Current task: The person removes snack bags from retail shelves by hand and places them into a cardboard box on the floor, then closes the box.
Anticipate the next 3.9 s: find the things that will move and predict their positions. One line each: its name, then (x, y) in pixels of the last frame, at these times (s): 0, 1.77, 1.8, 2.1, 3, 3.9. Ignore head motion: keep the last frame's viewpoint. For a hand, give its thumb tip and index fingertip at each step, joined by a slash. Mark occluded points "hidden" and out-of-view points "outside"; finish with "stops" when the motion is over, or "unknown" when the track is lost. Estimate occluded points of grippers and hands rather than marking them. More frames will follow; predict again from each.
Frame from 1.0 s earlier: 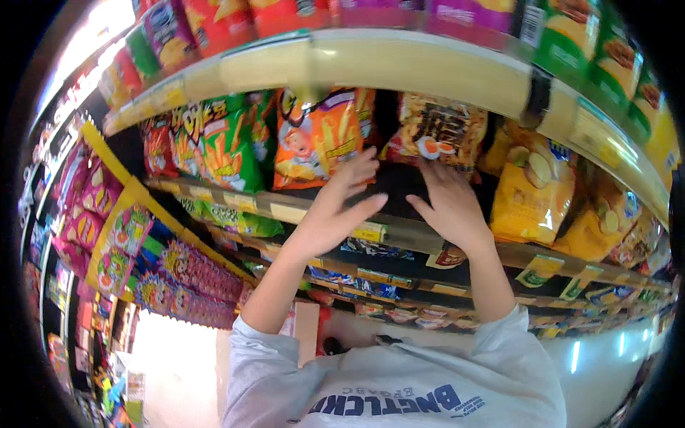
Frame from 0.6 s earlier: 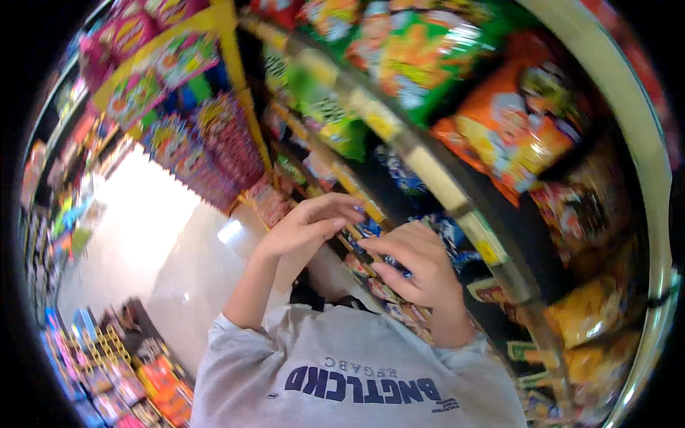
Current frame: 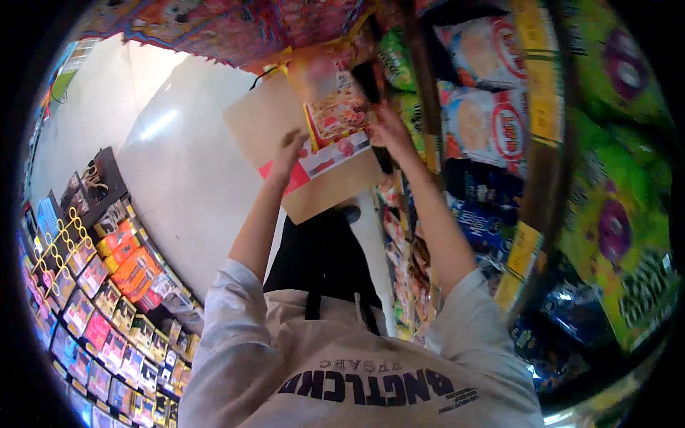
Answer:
Oishi prawn cracker bag with red and yellow stripes: (333, 98) outside outside outside outside hidden
flat brown cardboard box with red label: (303, 150) (303, 150) (303, 150) (303, 150) (303, 150) (320, 135)
left hand: (302, 134)/(300, 129) outside/(564, 422) outside/(564, 424) outside/(579, 411) (246, 221)/(240, 203) (278, 149)/(270, 148)
right hand: (370, 119)/(374, 109) outside outside (538, 427)/outside (381, 295)/(399, 278) (361, 109)/(361, 114)

